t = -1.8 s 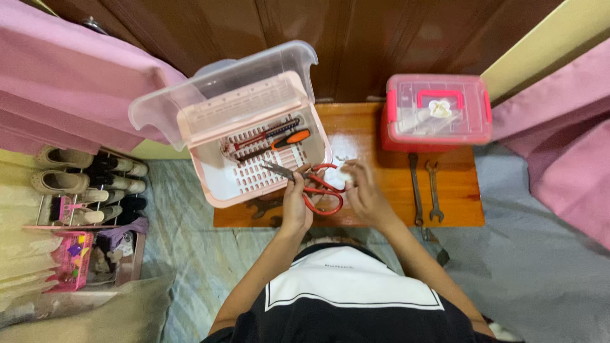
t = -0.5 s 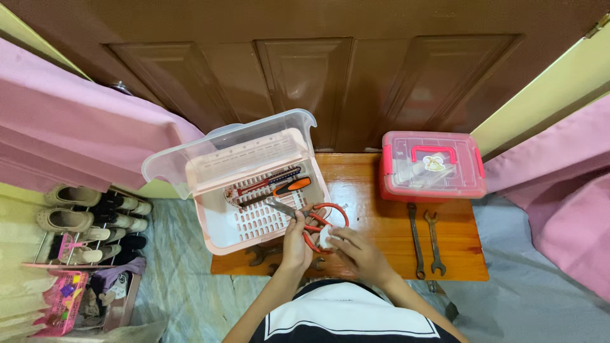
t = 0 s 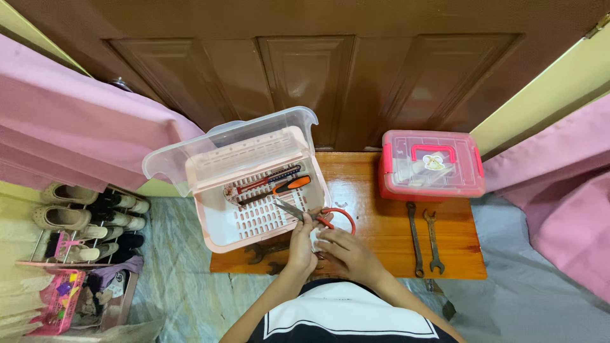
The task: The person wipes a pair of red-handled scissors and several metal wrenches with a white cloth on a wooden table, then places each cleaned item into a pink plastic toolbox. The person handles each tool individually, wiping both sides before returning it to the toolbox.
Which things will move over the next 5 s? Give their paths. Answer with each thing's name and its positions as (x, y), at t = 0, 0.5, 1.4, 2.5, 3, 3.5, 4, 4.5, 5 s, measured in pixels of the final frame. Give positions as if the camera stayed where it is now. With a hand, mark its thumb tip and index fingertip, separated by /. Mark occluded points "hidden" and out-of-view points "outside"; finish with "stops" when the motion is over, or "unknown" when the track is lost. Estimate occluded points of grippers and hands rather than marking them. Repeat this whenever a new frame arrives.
red-handled scissors: (315, 218) (310, 225) (307, 235) (306, 235) (304, 237) (306, 236) (307, 230) (316, 233) (304, 223)
small white cloth: (315, 240) (320, 237) (327, 242) (318, 235) (318, 232) (324, 232) (340, 243) (325, 240) (316, 257)
left hand: (305, 213)/(320, 209) (301, 218)/(318, 212) (297, 225)/(312, 218) (297, 224)/(312, 218) (295, 227)/(311, 221) (297, 224)/(313, 219) (298, 220)/(314, 214) (312, 227)/(328, 224) (290, 214)/(306, 206)
right hand: (324, 258)/(317, 243) (330, 250)/(323, 238) (337, 255)/(326, 244) (324, 256)/(318, 242) (326, 251)/(320, 240) (335, 253)/(327, 239) (342, 256)/(333, 247) (330, 260)/(321, 250) (322, 280)/(312, 266)

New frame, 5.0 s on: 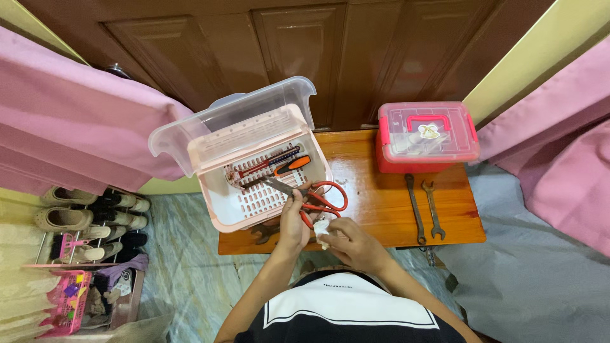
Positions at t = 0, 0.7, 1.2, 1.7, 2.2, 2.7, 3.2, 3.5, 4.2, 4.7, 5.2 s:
red-handled scissors: (309, 198) (326, 211) (322, 205) (331, 203) (324, 195) (331, 212) (339, 204) (334, 211) (331, 214) (331, 213) (337, 217)
small white cloth: (323, 229) (342, 205) (355, 204) (361, 210) (361, 208) (364, 204) (368, 210) (364, 218) (347, 204) hidden hidden
left hand: (294, 190)/(310, 182) (319, 200)/(335, 199) (316, 194)/(334, 195) (310, 192)/(326, 194) (302, 198)/(313, 199) (308, 221)/(319, 212) (328, 251)/(313, 194) (296, 202)/(308, 195) (294, 200)/(304, 208) (292, 198)/(303, 205) (303, 200)/(312, 209)
right hand: (330, 251)/(320, 237) (345, 213)/(345, 199) (346, 207)/(350, 198) (349, 209)/(347, 215) (350, 209)/(345, 204) (354, 195)/(343, 200) (368, 194)/(356, 195) (363, 202)/(350, 204) (341, 215)/(342, 205) (346, 212)/(346, 201) (350, 212)/(351, 197)

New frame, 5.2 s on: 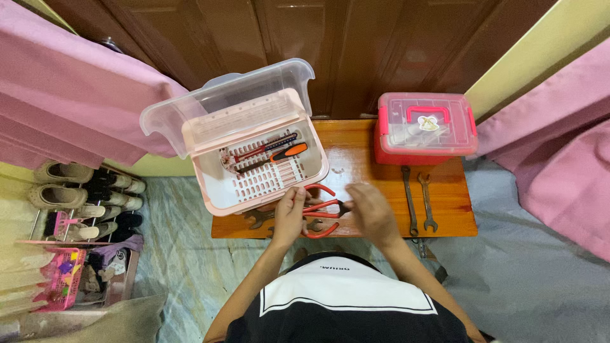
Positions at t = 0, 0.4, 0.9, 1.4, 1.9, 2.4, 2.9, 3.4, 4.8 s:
red-handled scissors: (334, 208) (334, 207) (333, 195) (347, 189) (335, 180) (336, 182) (336, 190) (330, 176) (335, 190)
small white cloth: hidden hidden hidden hidden (364, 203) (377, 195) (385, 185) (375, 190) (383, 179)
left hand: (300, 189)/(309, 199) (297, 190)/(305, 198) (293, 187)/(303, 193) (313, 188)/(317, 193) (310, 183)/(315, 194) (308, 185)/(314, 189) (304, 190)/(308, 197) (297, 184)/(306, 196) (316, 182)/(323, 188)
right hand: (347, 204)/(349, 188) (360, 193)/(361, 173) (344, 214)/(346, 213) (350, 201)/(344, 206) (354, 195)/(343, 198) (362, 187)/(353, 191) (367, 186)/(367, 193) (362, 177)/(364, 196) (368, 173)/(369, 184)

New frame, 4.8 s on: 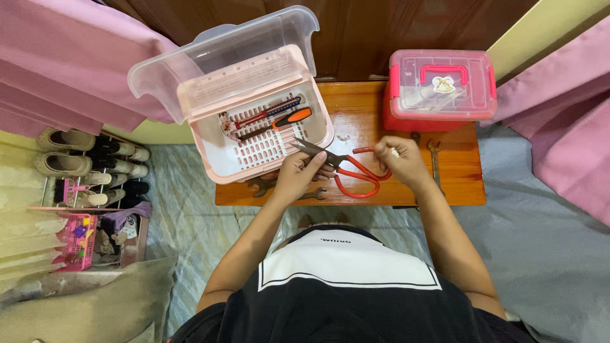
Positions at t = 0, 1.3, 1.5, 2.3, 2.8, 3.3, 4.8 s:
red-handled scissors: (341, 164) (317, 138) (301, 132) (277, 127) (298, 155) (300, 148) (283, 146)
small white cloth: (394, 152) (375, 146) hidden hidden hidden (336, 96) hidden
left hand: (322, 155)/(328, 162) (273, 163)/(269, 145) (261, 156)/(257, 142) (247, 150)/(240, 139) (280, 152)/(281, 147) (275, 135)/(281, 143) (247, 156)/(234, 138)
right hand: (377, 146)/(378, 158) (358, 119)/(358, 134) (338, 109)/(335, 127) (293, 103)/(298, 108) (304, 118)/(314, 125) (309, 90)/(310, 81) (297, 150)/(299, 138)

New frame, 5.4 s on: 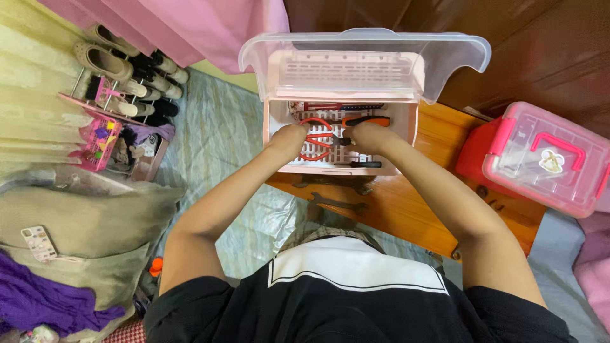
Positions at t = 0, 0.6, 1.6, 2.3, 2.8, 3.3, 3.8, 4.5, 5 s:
red-handled scissors: (332, 140) (317, 148) (314, 147) stops
small white cloth: hidden hidden hidden (375, 172) (407, 247) (438, 277) (474, 303) (488, 277) (476, 262)
long dark ring wrench: (480, 192) (480, 192) (480, 192) (480, 192) (480, 192) (480, 192) (480, 192) (554, 256) (515, 255)
left hand: (302, 135)/(303, 133) (295, 152)/(295, 147) (292, 148)/(294, 144) (321, 168)/(317, 158) (355, 218)/(353, 215) (422, 251)/(419, 246) (468, 267)/(462, 266) (491, 254)/(484, 251) (450, 246)/(450, 240)
right hand: (347, 151)/(350, 140) (330, 156)/(325, 143) (332, 154)/(328, 142) (360, 170)/(362, 167) (394, 239)/(394, 239) (428, 267)/(429, 265) (466, 290)/(463, 289) (480, 265)/(483, 267) (467, 251)/(458, 246)

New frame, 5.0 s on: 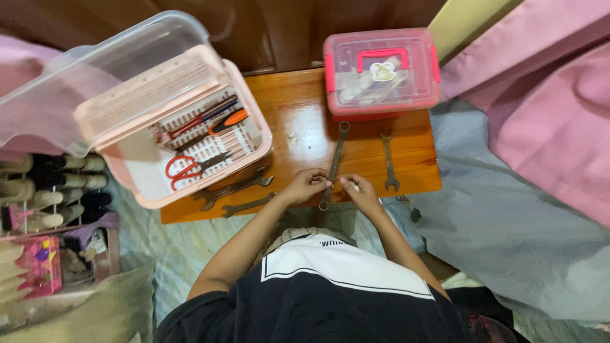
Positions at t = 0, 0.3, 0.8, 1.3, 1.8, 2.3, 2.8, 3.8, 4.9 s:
small white cloth: (355, 186) (320, 185) (293, 182) (277, 187) (276, 186) (271, 185) (270, 189) (236, 193) (256, 182)
long dark ring wrench: (335, 165) (318, 171) (302, 155) (291, 161) (290, 165) (282, 167) (283, 168) (278, 167) (286, 176)
left hand: (330, 184)/(331, 179) (303, 197)/(308, 190) (256, 189)/(273, 208) (237, 198)/(246, 202) (232, 199)/(243, 214) (225, 210)/(230, 206) (217, 201)/(234, 217) (238, 213)/(238, 205) (234, 203)/(242, 216)
right hand: (340, 181)/(338, 180) (311, 171)/(308, 177) (285, 157)/(279, 163) (269, 165)/(259, 168) (272, 165)/(258, 170) (263, 166)/(255, 172) (264, 170)/(252, 177) (250, 206)/(230, 192) (264, 194)/(242, 184)

